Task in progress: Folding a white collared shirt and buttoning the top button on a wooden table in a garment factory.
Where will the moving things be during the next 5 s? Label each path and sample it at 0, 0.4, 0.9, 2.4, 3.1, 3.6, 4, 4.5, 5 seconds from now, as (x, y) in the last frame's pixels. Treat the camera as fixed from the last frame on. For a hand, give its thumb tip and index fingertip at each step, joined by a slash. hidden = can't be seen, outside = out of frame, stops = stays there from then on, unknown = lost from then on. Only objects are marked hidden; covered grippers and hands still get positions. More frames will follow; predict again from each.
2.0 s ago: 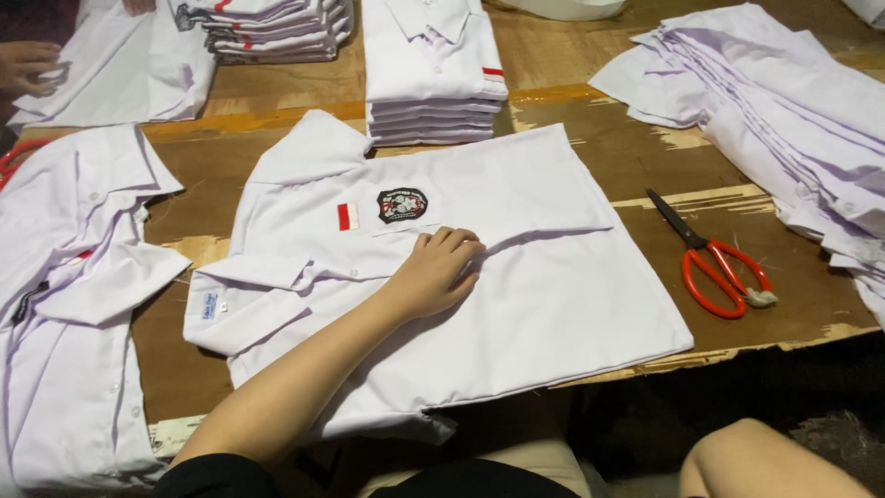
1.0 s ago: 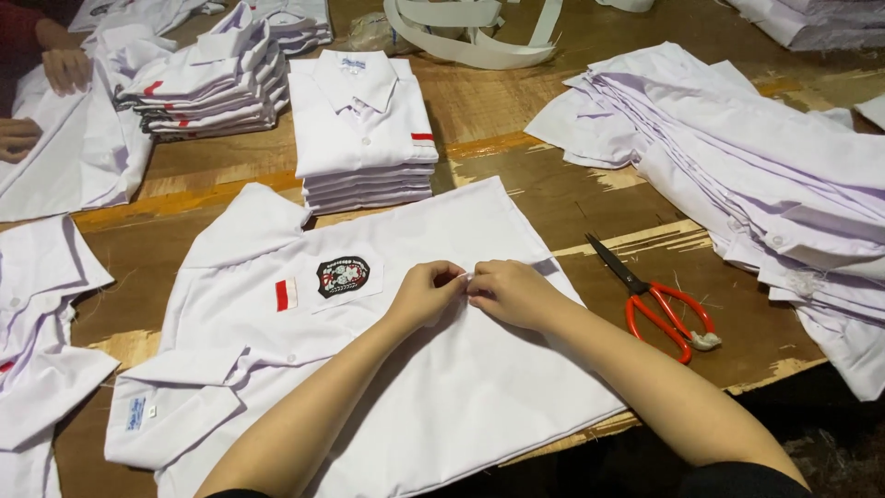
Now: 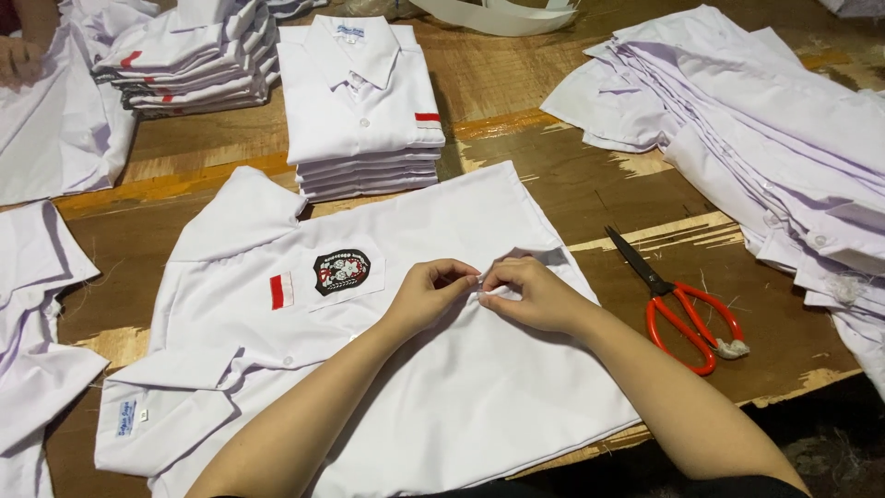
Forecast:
white collared shirt with crest patch: (362, 336) (365, 338) (366, 339) (367, 340) (368, 338) (378, 333) stops
left hand: (479, 280)/(483, 275) (478, 284)/(481, 279) (478, 288)/(483, 283) (475, 308)/(472, 304) (482, 304)/(479, 293) (488, 300)/(495, 286) (506, 330)/(515, 293) (511, 334)/(510, 283) (266, 387)/(236, 324)
right hand: (481, 304)/(486, 300) (484, 296)/(486, 299) (487, 296)/(488, 296) (488, 296)/(489, 295) (494, 288)/(505, 286) (566, 269)/(583, 274) (572, 280)/(570, 268) (570, 243)/(570, 262) (563, 259)/(570, 266)

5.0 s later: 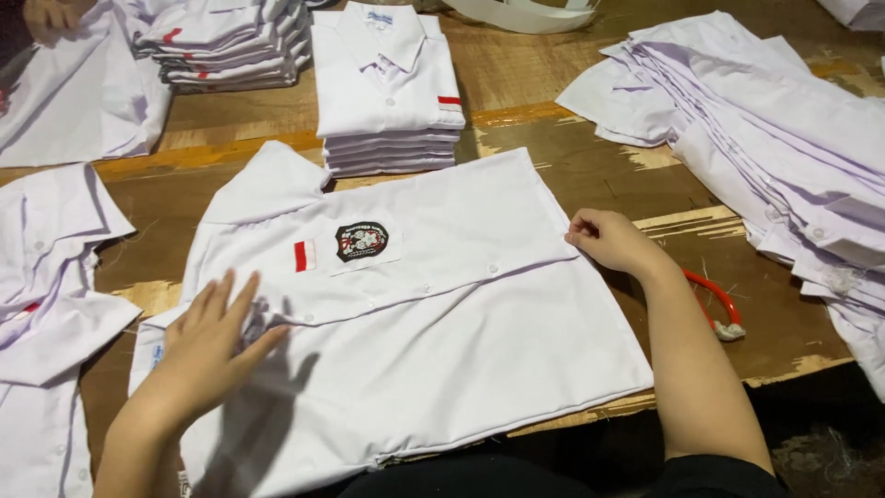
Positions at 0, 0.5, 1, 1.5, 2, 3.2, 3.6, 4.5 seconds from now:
white collared shirt with crest patch: (390, 297) (369, 315) (377, 318) (361, 327) (360, 326) (369, 317) (365, 322) (371, 314)
left hand: (287, 334)/(261, 277) (226, 446)/(131, 411) (188, 428)/(134, 393) (157, 432)/(71, 417) (153, 481)/(115, 450) (333, 433)/(313, 372) (223, 453)/(190, 412) (223, 429)/(188, 405)
right hand: (569, 237)/(574, 245) (613, 333)/(625, 337) (626, 375)/(631, 376) (634, 395)/(643, 379) (336, 453)/(328, 395) (481, 384)/(495, 331) (584, 368)/(608, 328) (551, 332)/(552, 287)

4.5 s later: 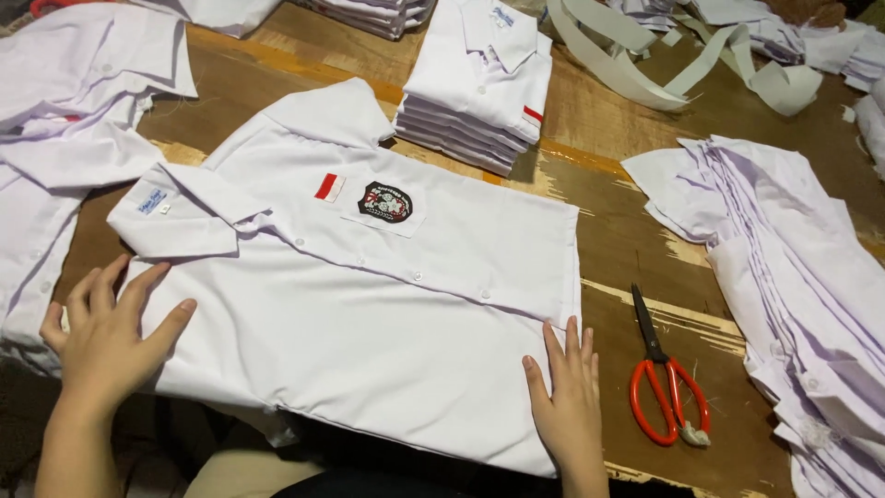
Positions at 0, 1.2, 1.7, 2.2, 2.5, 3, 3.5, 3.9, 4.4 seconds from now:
left hand: (189, 309)/(167, 273) (189, 269)/(172, 277) (195, 286)/(172, 279) (205, 294)/(187, 264) (357, 342)/(369, 293) (247, 296)/(243, 268) (226, 287)/(233, 266) (387, 217)/(406, 192) (280, 185)/(269, 164)
right hand: (528, 361)/(546, 323) (552, 363)/(563, 334) (538, 348)/(551, 327) (481, 333)/(502, 313) (366, 340)/(381, 292) (534, 320)/(574, 297) (567, 273)/(610, 269) (416, 212)/(436, 191) (575, 244)/(612, 245)

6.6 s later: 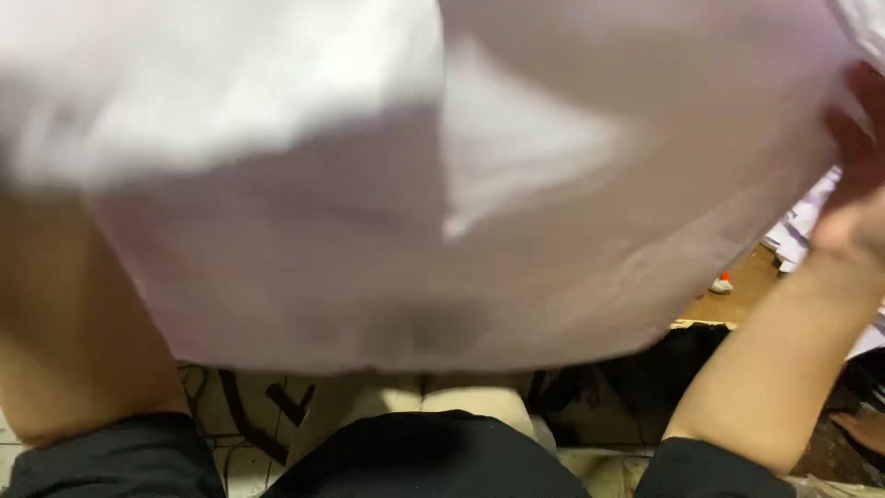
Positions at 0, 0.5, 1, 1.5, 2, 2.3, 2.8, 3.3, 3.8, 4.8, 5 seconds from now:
white collared shirt with crest patch: (456, 187) (430, 202) (427, 202) (425, 212) (422, 219) (425, 216) (424, 209) (417, 209) (429, 214) (430, 220) (426, 213)
left hand: (73, 141)/(23, 107) (315, 111)/(293, 87) (279, 294)/(248, 330) (241, 271)/(250, 284) (301, 367)/(243, 381) (258, 369)/(266, 378) (400, 261)/(390, 231) (253, 252)/(242, 253) (228, 169)/(226, 161) (246, 181)/(228, 163) (244, 182)/(230, 167)
right hand: outside (577, 154)/(585, 144) (638, 299)/(637, 305) (627, 299)/(632, 299) (626, 307)/(634, 302) (636, 295)/(649, 286) (416, 266)/(421, 237) (596, 254)/(631, 246) (329, 239)/(318, 197) (294, 258)/(308, 217) (277, 341)/(256, 297)

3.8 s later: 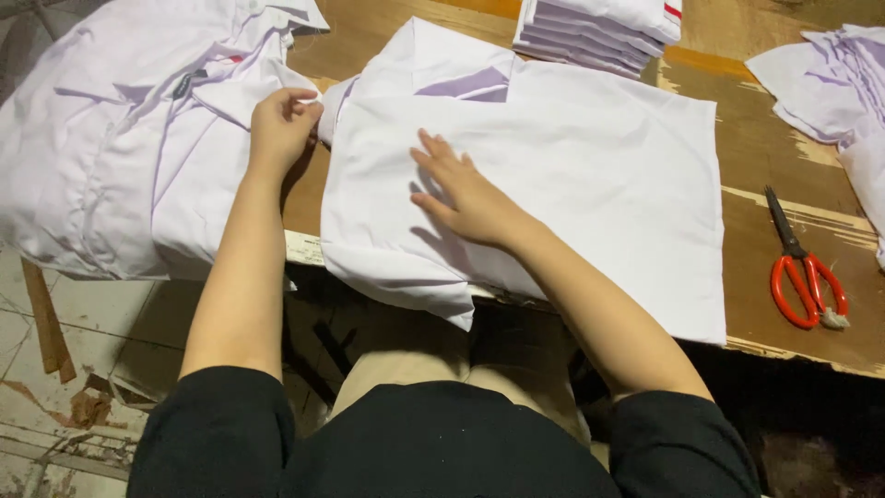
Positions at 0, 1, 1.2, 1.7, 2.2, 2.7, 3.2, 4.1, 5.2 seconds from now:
left hand: (318, 108)/(316, 99) (334, 123)/(319, 101) (333, 123)/(321, 105) (332, 120)/(321, 102) (363, 110)/(347, 88) (499, 122)/(487, 103) (446, 31)/outside (412, 18)/(395, 24) (396, 23)/(392, 28)
right hand: (417, 198)/(410, 152) (378, 213)/(393, 171) (354, 295)/(336, 246) (660, 251)/(686, 233) (652, 197)/(675, 182) (562, 132)/(566, 116) (700, 114)/(722, 102) (704, 123)/(711, 119) (711, 127)/(710, 132)

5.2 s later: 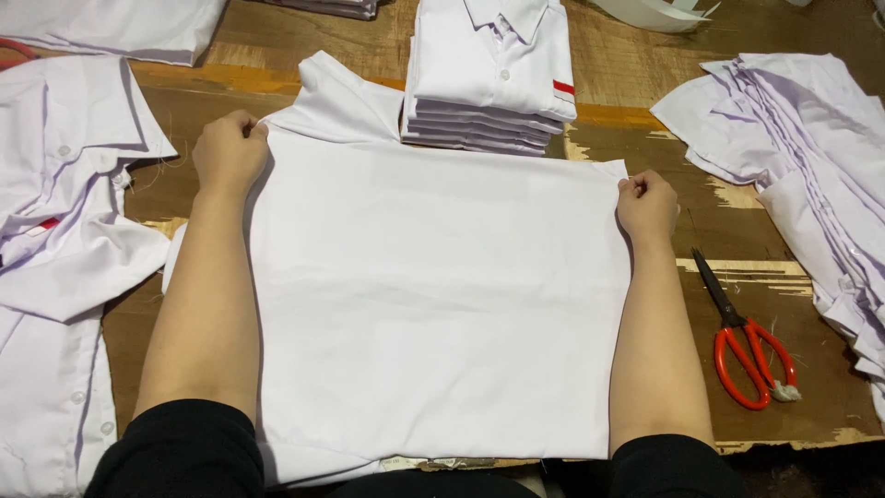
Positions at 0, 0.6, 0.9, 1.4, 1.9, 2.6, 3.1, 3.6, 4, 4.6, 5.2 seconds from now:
white collared shirt with crest patch: (433, 293) (434, 289) (422, 295) (422, 295) (422, 295) (420, 292) (404, 333) (412, 274) stops
left hand: (261, 130)/(259, 133) (258, 128)/(237, 112) (408, 209)/(384, 169) (241, 363)/(199, 301) outside outside outside (181, 344)/(192, 316) (180, 392)/(176, 395) (185, 382)/(188, 390) (184, 404)/(170, 383)
right hand: (625, 185)/(625, 189) (642, 157)/(637, 160) (434, 228)/(440, 180) (662, 302)/(697, 279) (699, 432)/(688, 398) (657, 480)/(653, 453) (710, 463)/(710, 474) (660, 343)/(672, 330) (670, 367)/(673, 369) (664, 362)/(663, 365) (657, 370)/(657, 360)

